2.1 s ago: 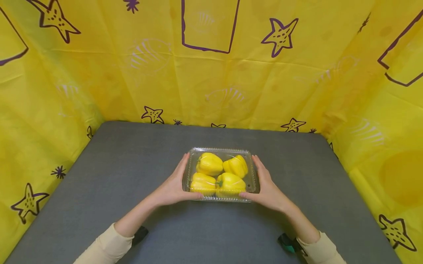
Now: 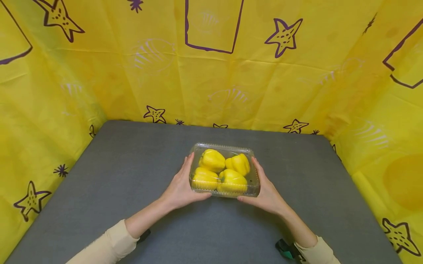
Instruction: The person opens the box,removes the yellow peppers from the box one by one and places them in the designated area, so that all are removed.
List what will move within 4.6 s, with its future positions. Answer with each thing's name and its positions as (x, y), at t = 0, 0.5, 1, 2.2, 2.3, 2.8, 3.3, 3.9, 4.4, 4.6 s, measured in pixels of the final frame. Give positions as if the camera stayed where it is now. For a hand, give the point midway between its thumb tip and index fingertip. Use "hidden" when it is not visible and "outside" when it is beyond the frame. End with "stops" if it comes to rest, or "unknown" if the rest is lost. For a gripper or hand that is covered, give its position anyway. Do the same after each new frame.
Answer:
left hand: (199, 173) (198, 173) (199, 172) (193, 171) (193, 171) (192, 172) (191, 173) (189, 174) stops

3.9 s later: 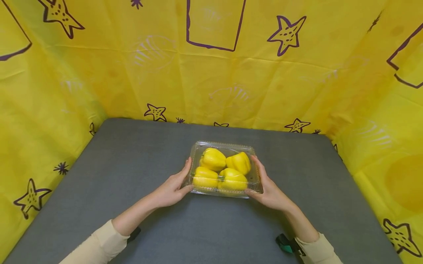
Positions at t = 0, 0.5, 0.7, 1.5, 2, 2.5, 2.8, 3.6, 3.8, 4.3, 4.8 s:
clear plastic clamshell box: (224, 170) (224, 170) (224, 169) (224, 167) (224, 163) (224, 161) (224, 163) (223, 166) stops
left hand: (189, 173) (189, 173) (188, 171) (192, 171) (194, 174) (193, 179) (193, 182) unknown

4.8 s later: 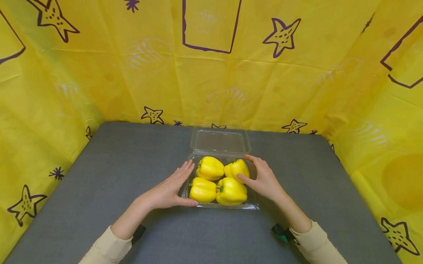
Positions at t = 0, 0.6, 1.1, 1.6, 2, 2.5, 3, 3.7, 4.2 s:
yellow bell pepper: (237, 171) (237, 171) (237, 170) (238, 170) (237, 169) (237, 168) (238, 168) (243, 163) (253, 160)
right hand: (240, 167) (236, 169) (235, 167) (235, 169) (236, 169) (237, 168) (239, 167) (245, 162) (254, 157)

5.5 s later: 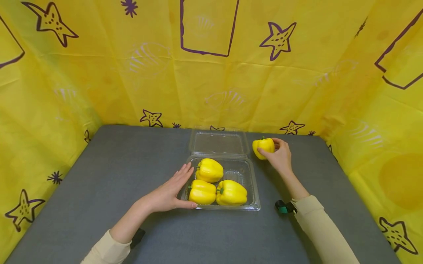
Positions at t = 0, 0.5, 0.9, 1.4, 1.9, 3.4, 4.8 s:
right hand: (265, 144) (262, 142) (259, 142) (258, 141) (256, 142) (261, 145) (240, 170)

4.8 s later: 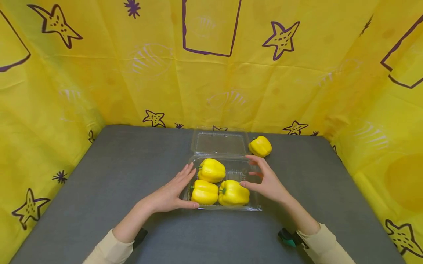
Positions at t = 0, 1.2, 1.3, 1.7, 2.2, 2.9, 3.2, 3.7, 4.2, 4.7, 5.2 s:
yellow bell pepper: (234, 193) (234, 193) (234, 193) (234, 193) (235, 193) (237, 184) (240, 181) (251, 171) (260, 168) (270, 164) (280, 159)
right hand: (242, 170) (229, 192) (229, 192) (228, 193) (228, 193) (236, 185) (241, 180) (256, 168) (264, 164) (274, 161) (284, 156)

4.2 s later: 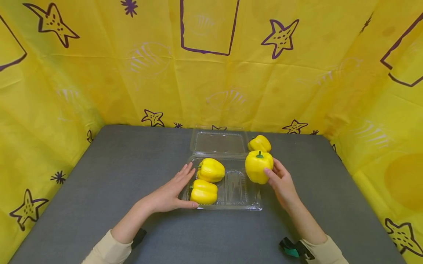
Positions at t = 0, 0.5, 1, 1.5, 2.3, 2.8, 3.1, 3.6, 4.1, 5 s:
yellow bell pepper: (259, 167) (269, 164) (280, 158) (286, 154) (285, 149) (283, 149) (282, 148) stops
right hand: (264, 164) (274, 160) (283, 155) (289, 149) (289, 143) (287, 142) stops

